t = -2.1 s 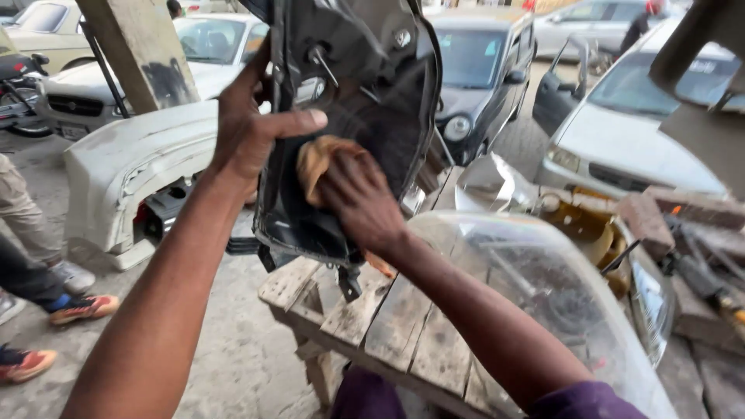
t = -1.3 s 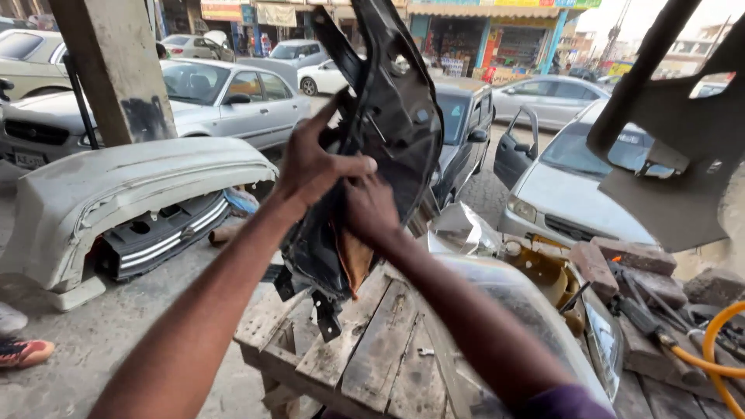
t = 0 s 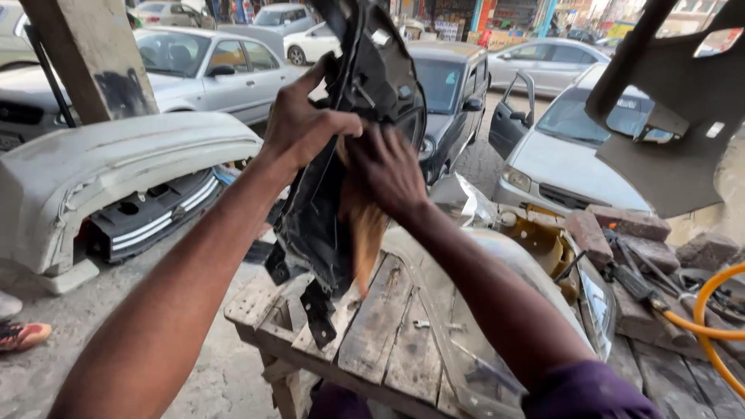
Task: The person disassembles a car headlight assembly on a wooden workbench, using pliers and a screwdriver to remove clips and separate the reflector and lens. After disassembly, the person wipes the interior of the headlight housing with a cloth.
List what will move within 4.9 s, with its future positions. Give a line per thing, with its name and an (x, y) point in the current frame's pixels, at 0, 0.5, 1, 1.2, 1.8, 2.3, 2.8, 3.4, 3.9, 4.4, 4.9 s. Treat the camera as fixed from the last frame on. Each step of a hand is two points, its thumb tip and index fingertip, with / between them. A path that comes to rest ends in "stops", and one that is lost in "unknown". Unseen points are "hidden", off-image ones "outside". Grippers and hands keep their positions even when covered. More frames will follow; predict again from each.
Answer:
black headlight housing: (347, 145) (372, 153) (370, 148) (377, 147) (357, 142) (348, 151) (349, 141) (344, 154) (329, 247) (308, 273) (293, 278)
orange-brown cloth: (363, 215) (401, 196) (382, 215) (351, 232) (357, 285) (359, 298) (368, 321) (365, 295) (352, 321) (343, 298) (355, 274)
left hand: (353, 123)/(348, 71) (383, 128)/(369, 51) (370, 125)/(359, 50) (368, 125)/(357, 49) (349, 118)/(334, 48) (336, 124)/(325, 46) (324, 122)/(324, 74) (319, 122)/(326, 77) (349, 209)/(348, 189) (330, 219)/(329, 204) (306, 230)/(310, 224)
right hand: (364, 169)/(350, 143) (402, 176)/(395, 149) (384, 203)/(394, 159) (347, 232)/(345, 189) (351, 259)/(355, 260) (352, 284)/(359, 278) (351, 296)/(346, 276) (359, 286)/(333, 282) (346, 302)/(340, 304) (332, 287)/(313, 255) (342, 233)/(343, 228)

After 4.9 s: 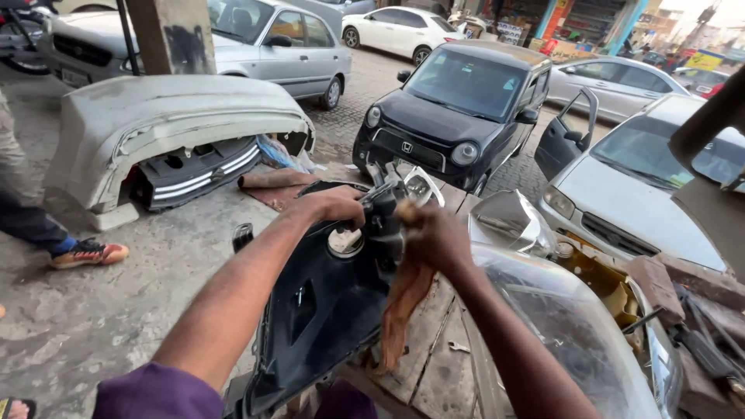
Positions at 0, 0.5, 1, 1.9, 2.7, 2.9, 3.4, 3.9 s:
black headlight housing: (338, 274) (335, 284) (339, 291) (322, 299) (317, 308) (315, 304) (311, 308) (321, 308)
orange-brown cloth: (407, 285) (402, 288) (468, 252) (377, 276) (373, 289) (343, 329) (371, 302) (409, 274)
left hand: (360, 226)/(364, 220) (347, 229)/(353, 226) (341, 228)/(360, 216) (342, 245)/(368, 234) (343, 248)/(365, 246) (343, 247)/(365, 245) (344, 239)/(365, 234) (345, 247)/(369, 239)
right hand: (402, 239)/(402, 233) (403, 248)/(401, 230) (504, 206)/(510, 210) (375, 275)/(377, 248) (363, 297)/(366, 283) (331, 363)/(327, 342) (329, 303)/(334, 274) (413, 271)/(415, 259)

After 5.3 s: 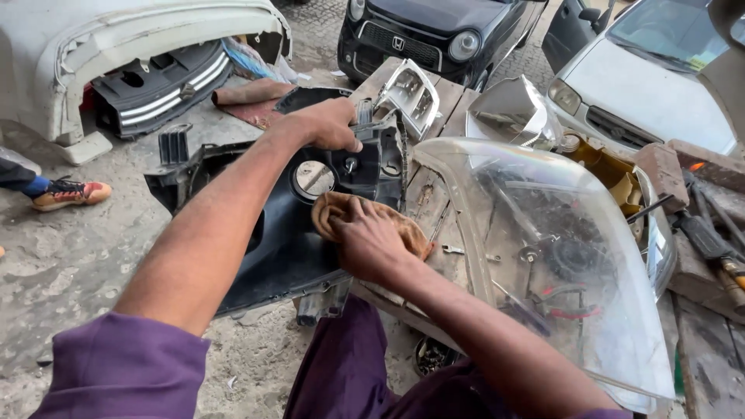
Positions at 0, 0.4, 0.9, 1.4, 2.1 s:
black headlight housing: (300, 219) (305, 223) (304, 224) (290, 196) (326, 168)
orange-brown cloth: (370, 221) (433, 229) (416, 198) (418, 200) (496, 76)
left hand: (364, 151)/(352, 141) (371, 153)/(351, 143) (374, 157)/(348, 143) (372, 104)/(337, 96) (411, 107)/(387, 71)
right hand: (343, 242)/(338, 226) (424, 203)/(420, 197) (395, 182)/(396, 171) (415, 164)/(414, 158) (486, 31)/(494, 17)

